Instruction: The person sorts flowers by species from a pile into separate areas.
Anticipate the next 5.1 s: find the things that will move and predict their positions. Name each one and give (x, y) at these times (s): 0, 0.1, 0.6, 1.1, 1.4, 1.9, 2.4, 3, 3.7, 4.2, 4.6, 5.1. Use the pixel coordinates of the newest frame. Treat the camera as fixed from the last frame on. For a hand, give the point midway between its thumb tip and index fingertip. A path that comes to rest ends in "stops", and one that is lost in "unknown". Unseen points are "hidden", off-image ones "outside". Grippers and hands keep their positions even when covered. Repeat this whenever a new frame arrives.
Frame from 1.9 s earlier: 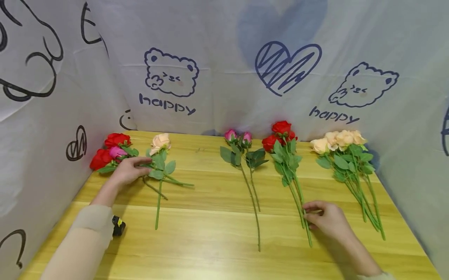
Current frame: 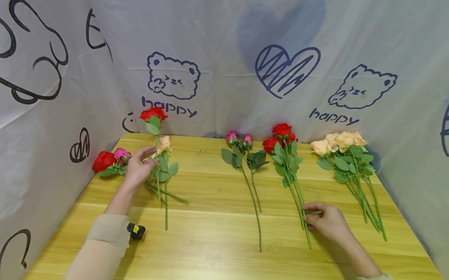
red rose: (156, 140) (155, 141) (160, 130) (205, 130) (224, 134) (239, 141) (248, 141) (285, 138) (307, 156) (304, 162) (300, 165) (300, 165)
left hand: (158, 152) (159, 152) (166, 148) (208, 150) (227, 155) (241, 163) (249, 165) (221, 158) (165, 161) (160, 168) (158, 178) (154, 180)
right hand: (297, 209) (297, 209) (298, 200) (266, 174) (242, 180) (241, 189) (249, 189) (282, 182) (307, 193) (303, 198) (299, 199) (298, 199)

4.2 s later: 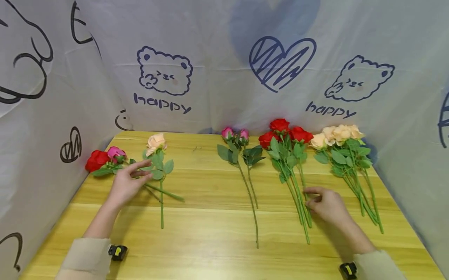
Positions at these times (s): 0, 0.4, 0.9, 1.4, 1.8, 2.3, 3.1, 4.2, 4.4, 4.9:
pink flower: (133, 172) (133, 172) (134, 171) (134, 171) (136, 168) (154, 153) (217, 148) (235, 144) (240, 147) (244, 158)
left hand: (155, 167) (153, 176) (149, 178) (148, 178) (147, 174) (165, 162) (222, 158) (232, 155) (218, 154) (177, 159)
right hand: (299, 194) (296, 194) (295, 194) (296, 193) (299, 189) (286, 172) (233, 180) (239, 177) (243, 177) (247, 184)

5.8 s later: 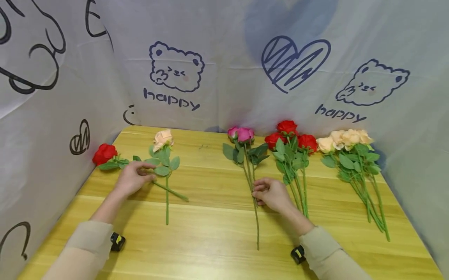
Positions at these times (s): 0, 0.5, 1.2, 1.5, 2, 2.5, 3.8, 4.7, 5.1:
red rose: (128, 166) (129, 165) (149, 161) (149, 161) (144, 149) (181, 133) (250, 135) (312, 147) (306, 156)
left hand: (158, 170) (154, 172) (149, 175) (148, 174) (149, 164) (185, 151) (246, 158) (181, 156) (170, 168)
right hand: (251, 186) (251, 186) (251, 186) (250, 185) (255, 175) (240, 172) (248, 182) (302, 184) (298, 193)

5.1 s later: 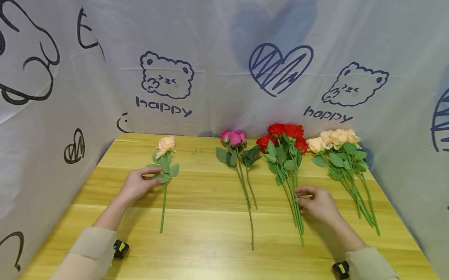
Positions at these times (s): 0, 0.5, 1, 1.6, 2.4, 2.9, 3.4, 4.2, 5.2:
peach rose: (166, 172) (165, 172) (166, 171) (171, 172) (186, 159) (214, 142) (227, 144) (261, 138) (342, 160)
left hand: (165, 173) (169, 181) (168, 183) (168, 182) (176, 169) (206, 157) (222, 156) (263, 156) (298, 179)
right hand: (290, 192) (289, 193) (289, 193) (289, 194) (272, 181) (218, 186) (219, 179) (263, 181) (350, 193)

